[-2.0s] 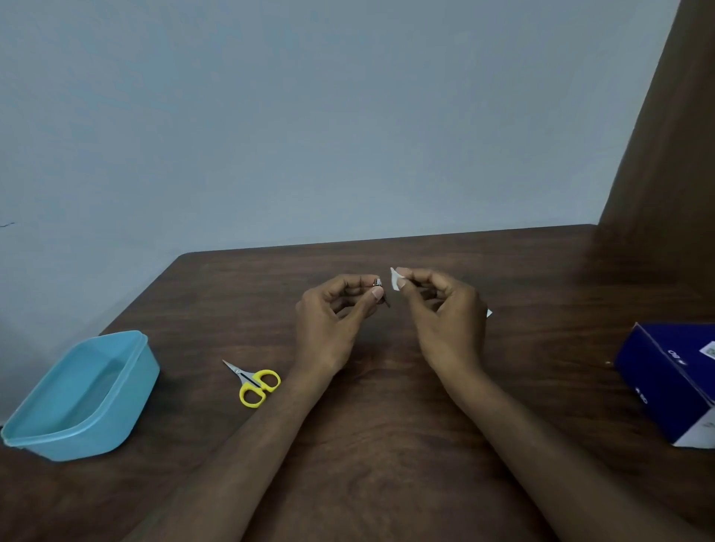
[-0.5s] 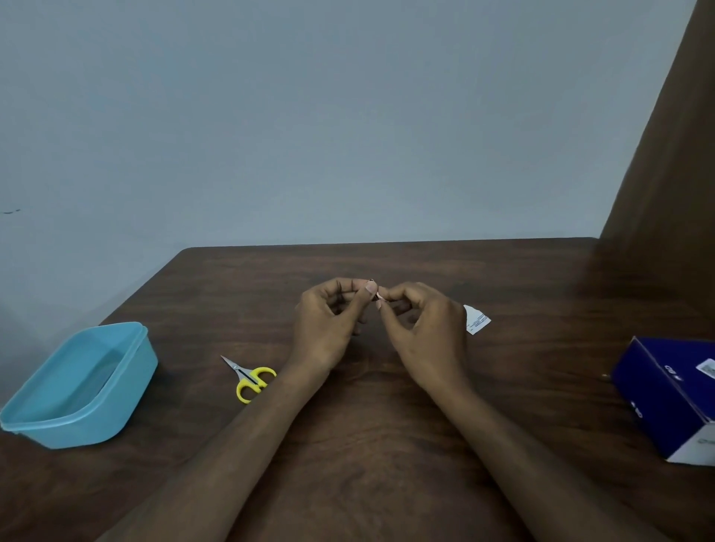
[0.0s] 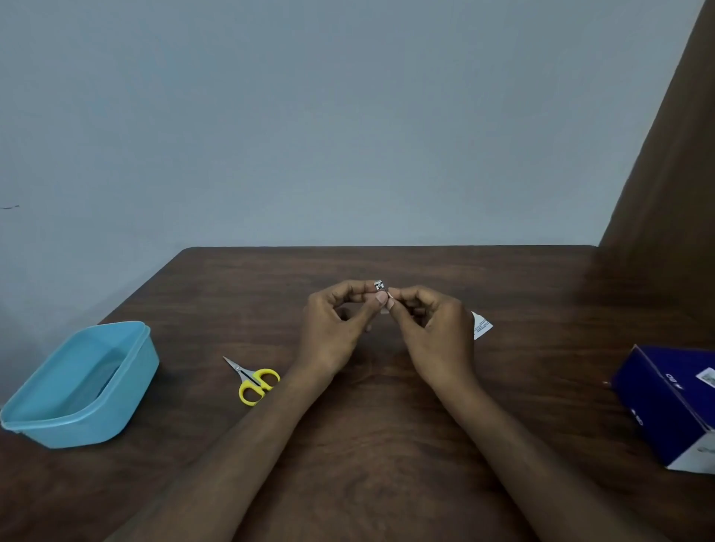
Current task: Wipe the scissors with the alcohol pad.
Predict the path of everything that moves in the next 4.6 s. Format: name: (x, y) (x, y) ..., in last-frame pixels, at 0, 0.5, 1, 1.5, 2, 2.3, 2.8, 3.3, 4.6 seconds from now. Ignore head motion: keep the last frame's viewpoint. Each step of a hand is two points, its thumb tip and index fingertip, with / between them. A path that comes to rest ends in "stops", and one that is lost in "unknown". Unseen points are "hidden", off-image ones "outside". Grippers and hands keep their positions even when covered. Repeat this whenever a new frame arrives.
metal nail clipper: (382, 292) (379, 289) (370, 287) (386, 300) (389, 302) stops
white alcohol pad: (389, 300) (390, 301) (402, 296) (388, 290) (389, 292) (394, 287) (420, 278) (393, 296) (399, 296)
left hand: (381, 296)/(378, 288) (376, 291)/(374, 295) (377, 293)/(382, 288) (390, 307)/(396, 297) (387, 305)/(390, 295) (391, 309)/(399, 299) (390, 305)/(395, 299) (395, 307)/(395, 309) (390, 311)/(390, 314)
right hand: (389, 299)/(386, 295) (388, 302)/(388, 297) (409, 295)/(406, 293) (397, 298)/(392, 285) (409, 293)/(399, 283) (412, 294)/(403, 283) (433, 282)/(422, 271) (410, 304)/(400, 291) (401, 300)/(399, 302)

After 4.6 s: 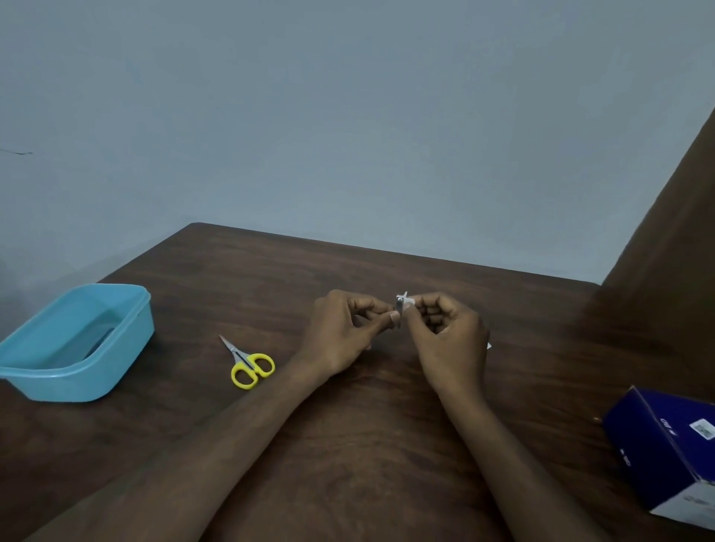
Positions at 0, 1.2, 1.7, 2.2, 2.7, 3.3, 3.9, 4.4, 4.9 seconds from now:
left hand: (396, 314)/(395, 317) (386, 303)/(380, 307) (399, 310)/(383, 312) (396, 306)/(396, 298) (396, 310)/(391, 310) (394, 311)/(395, 307) (394, 325)/(400, 318) (390, 312)/(391, 317) (392, 310)/(402, 304)
right hand: (408, 305)/(406, 306) (413, 298)/(412, 305) (400, 298)/(403, 306) (403, 300)/(405, 300) (400, 303)/(400, 307) (400, 305)/(395, 296) (410, 298)/(409, 304) stops

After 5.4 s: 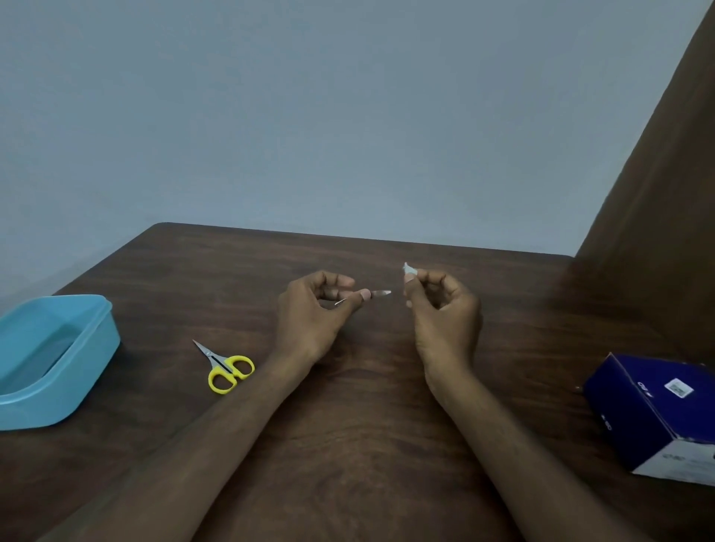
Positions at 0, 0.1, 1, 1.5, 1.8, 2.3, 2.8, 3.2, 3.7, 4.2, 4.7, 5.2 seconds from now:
white alcohol pad: (409, 270) (389, 271) (374, 294) (375, 294) (406, 275) (398, 282) (372, 295) (378, 293) (379, 294) (376, 292) (367, 302) (391, 288)
left hand: (365, 290)/(351, 287) (357, 283)/(352, 284) (370, 302)/(368, 298) (372, 300)/(369, 301) (371, 304)/(369, 304) (372, 301)/(371, 301) (367, 289)/(363, 292) (365, 296)/(371, 282) (362, 296)/(370, 282) (364, 303)/(367, 286) (361, 307)/(361, 285) (365, 313)/(368, 293)
right hand: (408, 275)/(410, 278) (393, 274)/(396, 278) (379, 297)/(382, 288) (376, 294)/(380, 297) (407, 273)/(415, 285) (400, 279)/(410, 291) (372, 295)/(374, 297) (381, 298)/(381, 302) (382, 298)/(380, 299) (379, 298)/(379, 303) (367, 303)/(367, 305) (400, 288)/(393, 284)

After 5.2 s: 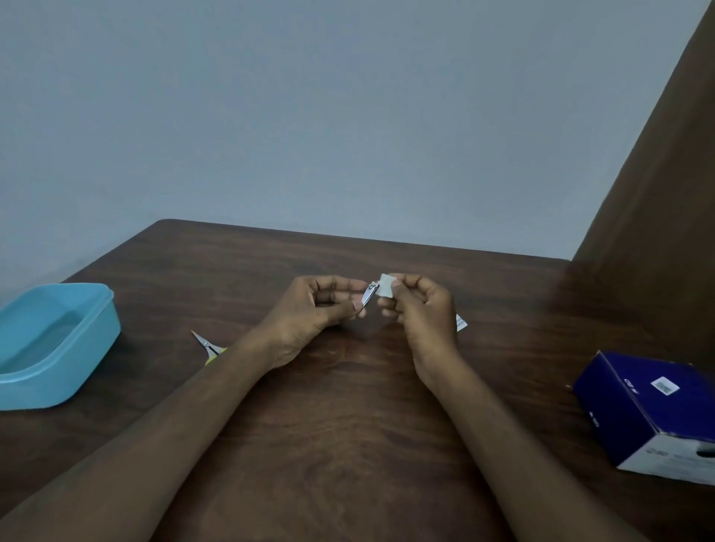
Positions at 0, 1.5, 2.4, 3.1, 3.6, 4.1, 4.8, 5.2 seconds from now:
metal nail clipper: (366, 296) (380, 281) (360, 282) (355, 288) (362, 281) (367, 289) (367, 286) (353, 286)
white alcohol pad: (387, 285) (370, 292) (374, 284) (365, 291) (367, 281) (376, 294) (383, 292) (364, 296)
left hand: (359, 309)/(364, 290) (362, 294)/(358, 291) (357, 290)/(362, 281) (359, 293)/(356, 288) (362, 288)/(356, 285) (357, 280)/(361, 278) (355, 276)/(355, 286) (342, 272)/(343, 288)
right hand: (395, 285)/(388, 281) (376, 291)/(368, 292) (379, 285)/(372, 279) (377, 294)/(367, 282) (365, 285)/(354, 284) (364, 292)/(367, 298) (369, 291)/(374, 287) (371, 298)/(362, 282)

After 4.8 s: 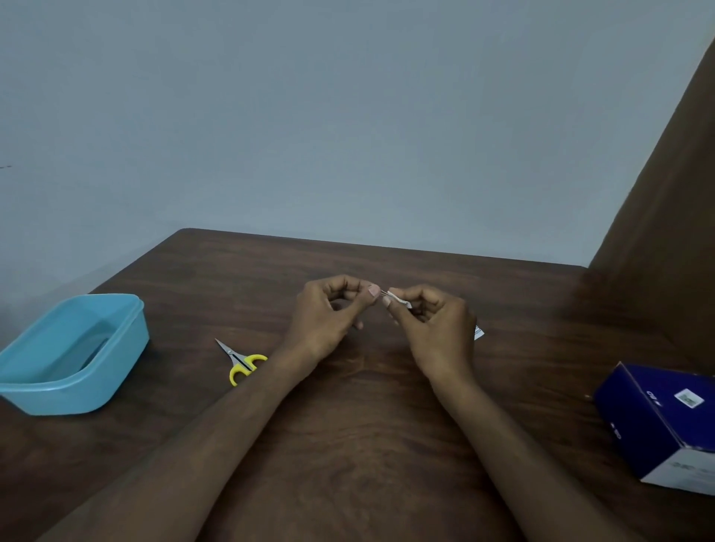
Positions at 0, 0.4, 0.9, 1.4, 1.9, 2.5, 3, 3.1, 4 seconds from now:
metal nail clipper: (385, 295) (372, 296) (293, 318) (192, 338) (98, 358) (85, 357) stops
white alcohol pad: (400, 301) (381, 305) (349, 324) (145, 377) (166, 375) (244, 355) (269, 371) (275, 376) (355, 377)
yellow-handled scissors: (241, 363) (241, 363) (241, 363) (241, 363) (241, 363) (241, 363) (241, 363) (244, 390) (285, 400)
left hand: (373, 286)/(373, 295) (360, 281)/(361, 297) (294, 309)/(281, 317) (37, 300)/(26, 307) (93, 345)/(78, 319) (163, 363)/(169, 351) (247, 397)/(231, 387) (251, 397)/(232, 393) (294, 437)/(277, 404)
right hand: (387, 300)/(391, 296) (389, 307)/(380, 291) (351, 322)/(346, 308) (150, 380)/(143, 390) (171, 377)/(163, 382) (248, 358)/(245, 357) (270, 379)/(267, 377) (274, 384)/(271, 380) (355, 381)/(356, 384)

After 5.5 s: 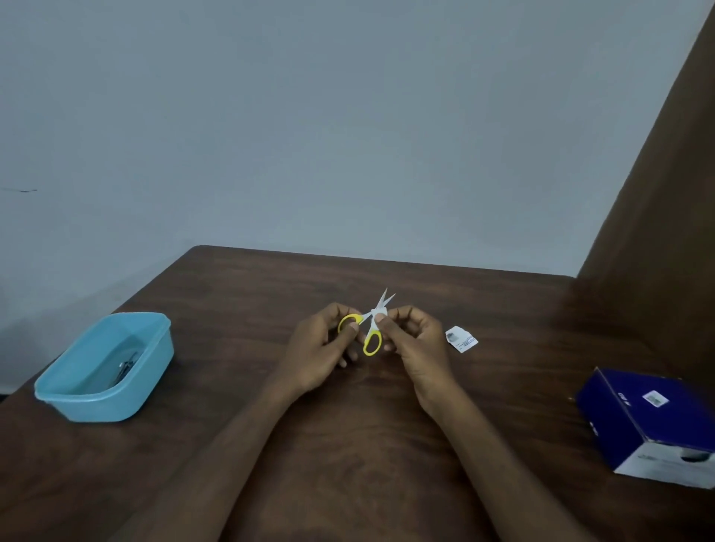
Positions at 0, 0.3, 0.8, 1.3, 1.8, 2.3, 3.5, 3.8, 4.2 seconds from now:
white alcohol pad: (380, 314) (378, 317) (372, 318) (373, 316) (371, 317) (367, 328) (385, 302) (383, 320) (393, 315)
yellow-handled scissors: (372, 318) (371, 320) (365, 322) (366, 328) (365, 329) (367, 343) stops
left hand: (354, 323)/(360, 323) (349, 318)/(357, 323) (366, 333)/(358, 341) (373, 344)/(346, 351) (375, 347)/(346, 353) (375, 358)/(355, 360) (380, 362)/(344, 362) (378, 358)/(342, 358) (377, 357)/(341, 358)
right hand: (377, 317)/(383, 325) (374, 322)/(385, 328) (369, 325)/(379, 328) (372, 319)/(380, 329) (368, 323)/(382, 329) (363, 332)/(377, 335) (380, 306)/(394, 315) (379, 322)/(394, 331) (389, 318)/(402, 327)

